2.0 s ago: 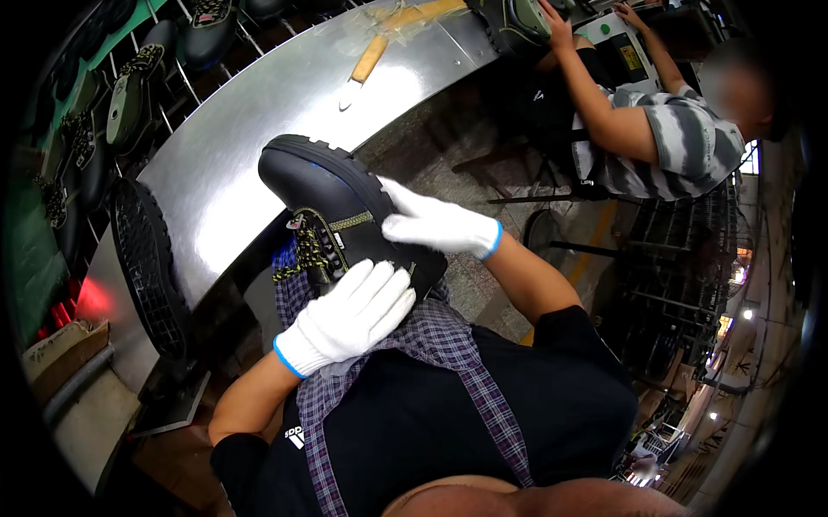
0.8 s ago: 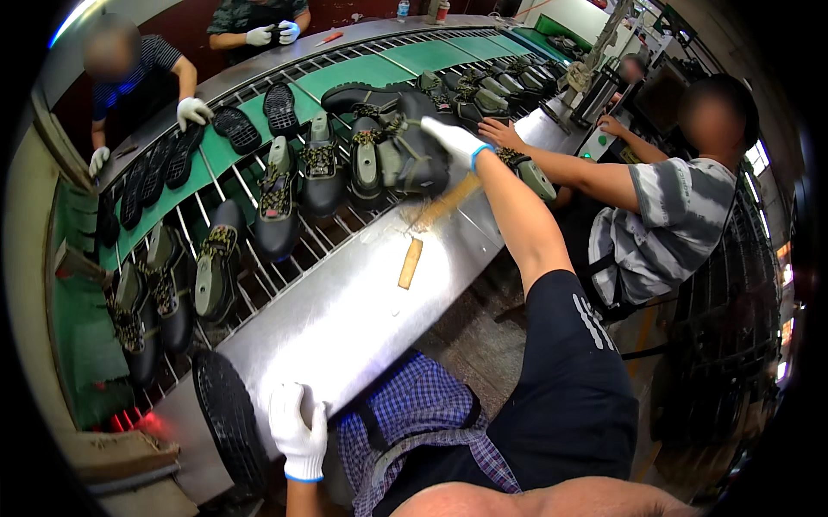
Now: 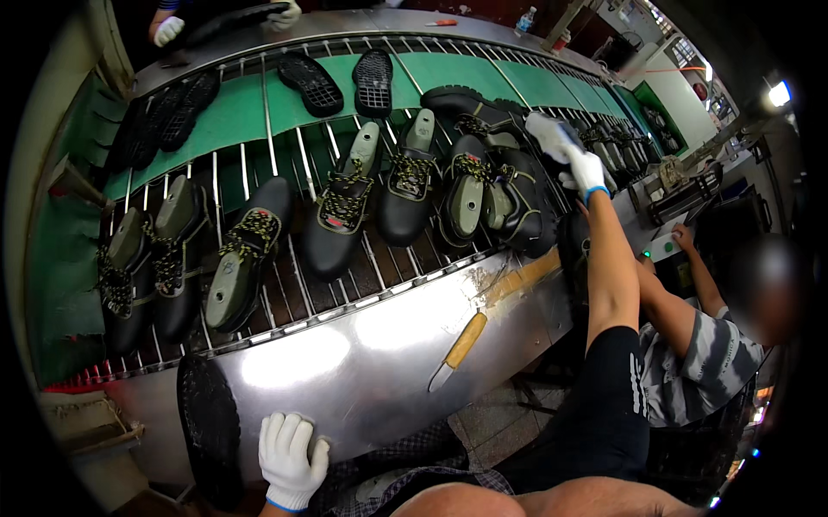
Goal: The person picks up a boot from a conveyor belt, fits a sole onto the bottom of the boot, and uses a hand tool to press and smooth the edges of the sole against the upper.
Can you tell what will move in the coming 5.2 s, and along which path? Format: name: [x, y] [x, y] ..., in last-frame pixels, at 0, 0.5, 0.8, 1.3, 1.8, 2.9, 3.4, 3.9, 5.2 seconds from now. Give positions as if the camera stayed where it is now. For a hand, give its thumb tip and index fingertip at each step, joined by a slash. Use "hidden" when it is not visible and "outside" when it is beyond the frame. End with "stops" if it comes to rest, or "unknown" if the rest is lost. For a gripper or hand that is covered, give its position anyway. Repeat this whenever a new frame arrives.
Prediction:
black boot with yellow laces: [554, 137] [508, 269] [420, 496] [413, 445] [392, 434] [393, 481] [391, 483] [392, 481] outside
black rubber sole: [210, 429] [210, 429] [210, 429] [210, 429] [212, 460] [336, 466] [345, 479] [341, 469] [331, 515]
left hand: [320, 441]/[310, 436] [352, 443]/[311, 405] [331, 494]/[317, 440] [235, 406]/[217, 373] [171, 418]/[182, 393] [335, 448]/[373, 442] [345, 456]/[389, 457] [353, 441]/[396, 437] outside/[345, 468]
right hand: [566, 141]/[568, 153] [628, 312]/[573, 292] [541, 496]/[465, 454] [444, 434]/[399, 440] [412, 422]/[380, 426] [405, 484]/[389, 486] [411, 483]/[393, 484] [412, 479]/[392, 479] [419, 469]/[403, 459]

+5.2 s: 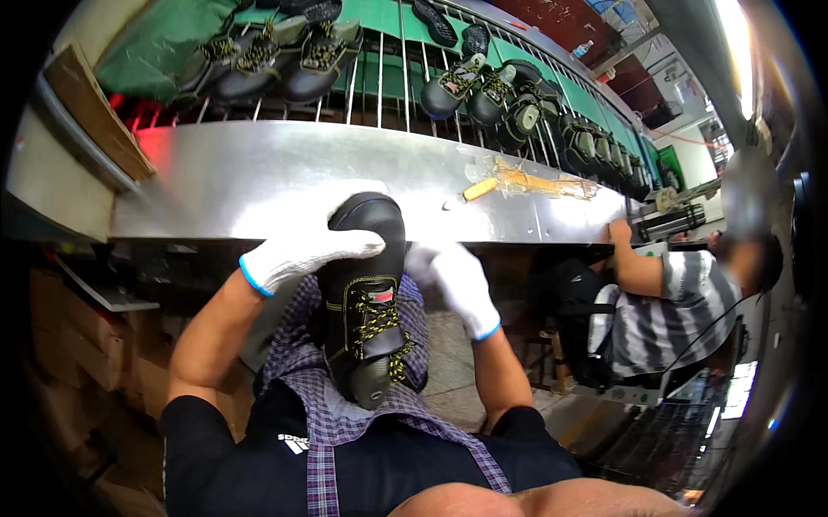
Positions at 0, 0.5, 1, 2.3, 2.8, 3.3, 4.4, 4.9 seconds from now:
black boot with yellow laces: [366, 297] [380, 303] [373, 310] [311, 284] [327, 292] [336, 285] [326, 284] [329, 291]
black rubber sole: [323, 278] [342, 269] [334, 282] [343, 234] [367, 268] [367, 260] [364, 259] [363, 254]
left hand: [379, 250]/[380, 198] [337, 312]/[327, 270] [372, 203]/[378, 193] [279, 184]/[303, 170] [312, 183]/[324, 189] [323, 188]/[330, 192] [304, 176]/[319, 182] [310, 187]/[319, 185]
right hand: [422, 270]/[411, 255] [398, 244]/[389, 200] [388, 251]/[377, 204] [327, 249]/[345, 211] [371, 244]/[372, 220] [370, 246]/[374, 212] [341, 285]/[375, 222] [350, 257]/[363, 228]

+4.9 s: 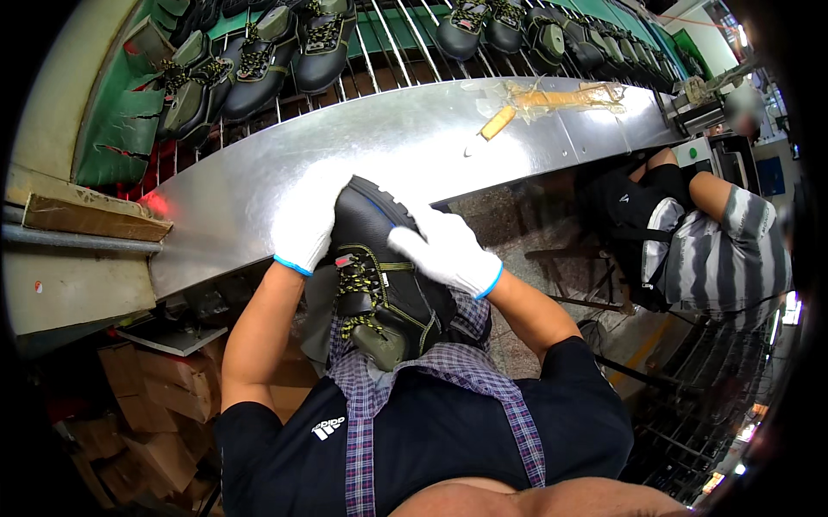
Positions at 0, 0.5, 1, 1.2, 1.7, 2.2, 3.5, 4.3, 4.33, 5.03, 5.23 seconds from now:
black boot with yellow laces: [384, 274] [381, 274] [353, 244] [296, 206] [314, 167] [310, 180] [356, 101] [304, 105] [308, 101] [329, 109] [326, 100]
black rubber sole: [408, 226] [421, 248] [359, 193] [291, 157] [362, 124] [392, 127] [406, 88] [334, 78] [338, 75] [372, 107] [364, 79]
left hand: [335, 180]/[343, 173] [315, 158]/[340, 163] [309, 259]/[347, 249] [193, 219]/[235, 188] [307, 239]/[266, 131] [311, 268]/[268, 153] [345, 130]/[321, 54] [286, 87]/[262, 60] [291, 87]/[266, 58] [309, 90]/[266, 52] [317, 86]/[269, 42]
right hand: [394, 238]/[400, 202] [336, 169]/[341, 158] [360, 306]/[331, 136] [386, 234]/[369, 133] [337, 200]/[304, 19] [486, 101]/[411, 65] [369, 12]/[340, 7] [347, 109]/[337, 77] [360, 85]/[343, 61] outside outside

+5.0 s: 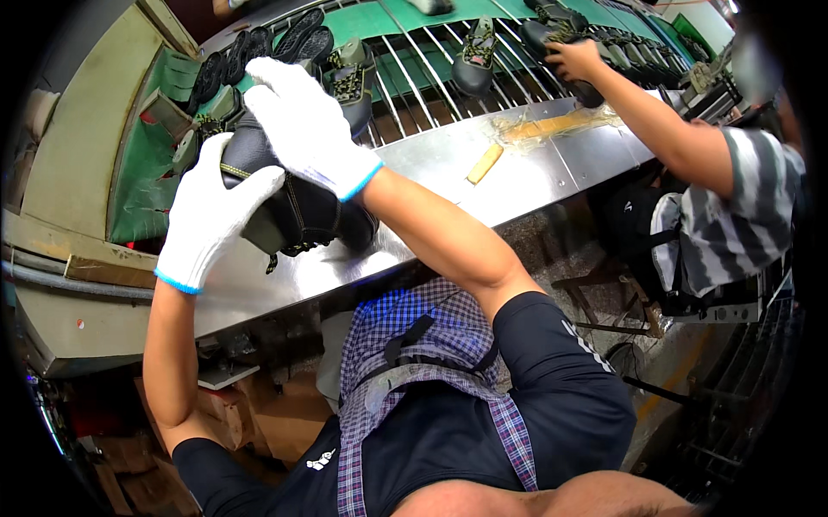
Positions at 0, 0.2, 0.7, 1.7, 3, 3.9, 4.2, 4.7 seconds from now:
black boot with yellow laces: [298, 191] [295, 182] [366, 212] [423, 305] [407, 316] [419, 304] [417, 318] [437, 288]
black rubber sole: [334, 184] [324, 158] [408, 178] [452, 294] [429, 300] [449, 301] [460, 343] [474, 276]
left hand: [275, 180]/[243, 145] [279, 177]/[243, 137] [374, 286]/[307, 204] [430, 380]/[457, 369] [400, 384]/[423, 377] [399, 385]/[426, 377] [399, 387]/[424, 379] [404, 372]/[428, 359]
right hand: [258, 96]/[253, 76] [299, 65]/[267, 71] [402, 213]/[407, 147] [472, 343]/[480, 321] [443, 361]/[479, 365] [440, 209]/[413, 192] [360, 259]/[353, 215] [465, 313]/[448, 275]

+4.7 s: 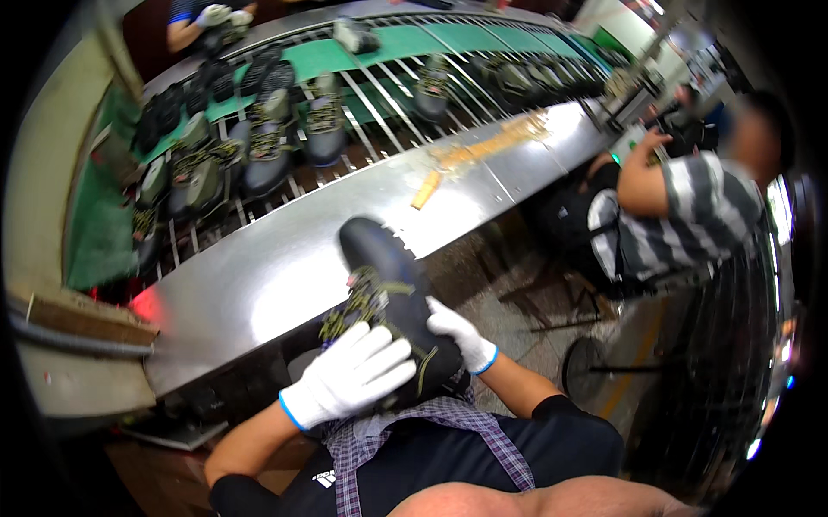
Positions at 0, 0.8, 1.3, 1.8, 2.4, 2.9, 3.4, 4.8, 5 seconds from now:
black boot with yellow laces: [392, 308] [383, 107] [383, 107] [383, 107] [383, 107] [383, 107] [383, 107] hidden hidden
black rubber sole: [424, 291] [404, 99] [404, 99] [404, 99] [404, 99] [404, 99] hidden hidden hidden
black rubber sole: hidden [220, 69] [223, 76] [208, 71] [173, 86] [188, 327] stops
black rubber sole: [274, 85] [274, 85] [274, 85] [276, 91] [250, 64] [263, 284] [262, 291] [256, 279] [256, 279]
black boot with yellow laces: [432, 88] [425, 82] [435, 84] [431, 75] [431, 75] [431, 75] hidden [432, 265] [451, 243]
left hand: [383, 384]/[404, 365] [215, 137]/[218, 110] [222, 110]/[221, 93] [211, 59]/[205, 63] [140, 122]/[138, 118] [227, 402]/[197, 387] [247, 337]/[231, 320] [278, 339]/[325, 297] [374, 343]/[404, 344]
right hand: [426, 320]/[402, 291] [429, 71]/[461, 68] [436, 79]/[460, 70] [258, 126]/[267, 115] [249, 57]/[260, 64] [337, 242]/[323, 208] [452, 138]/[465, 125] [490, 239]/[430, 206] [462, 228]/[395, 254]

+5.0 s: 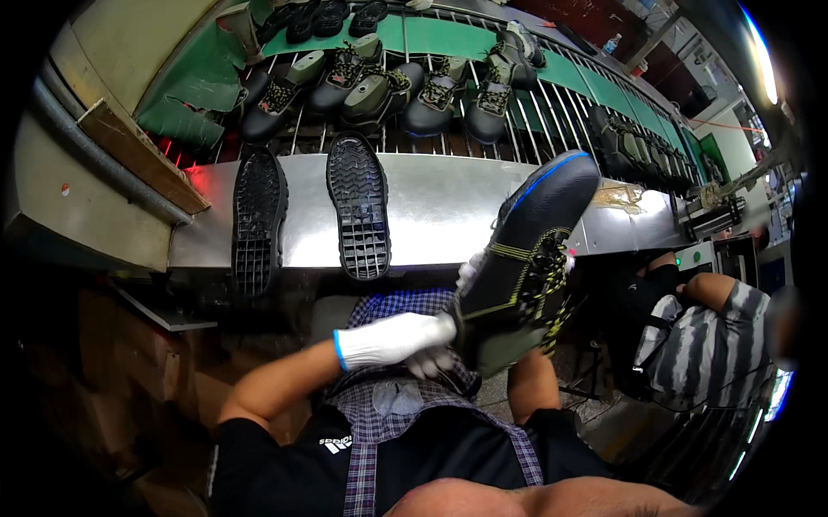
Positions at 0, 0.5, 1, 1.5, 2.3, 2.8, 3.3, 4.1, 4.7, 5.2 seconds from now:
black rubber sole: [358, 207] [342, 211] [417, 273] [391, 273] [411, 273] [412, 270] [437, 256] [421, 300] [417, 289] [424, 307]
black boot with yellow laces: [524, 265] [445, 316] [464, 306] [422, 335] [412, 336] [407, 336] [429, 315] [453, 330] [441, 340] [444, 344]
left hand: [435, 315]/[454, 330] [339, 133]/[327, 131] [412, 240]/[436, 201] [399, 228]/[418, 235] [436, 245]/[459, 252] [444, 255]/[466, 261] [449, 245]/[470, 225] [389, 342]/[397, 285] [406, 297]/[421, 272] [415, 335]/[429, 274]
right hand: [557, 254]/[489, 247] [473, 320]/[448, 314] [478, 296]/[438, 295] [442, 334]/[425, 330] [432, 336]/[419, 328] [436, 334]/[418, 325] [447, 317]/[432, 308] [473, 274]/[472, 224] [462, 311]/[457, 251] [480, 291]/[461, 261]

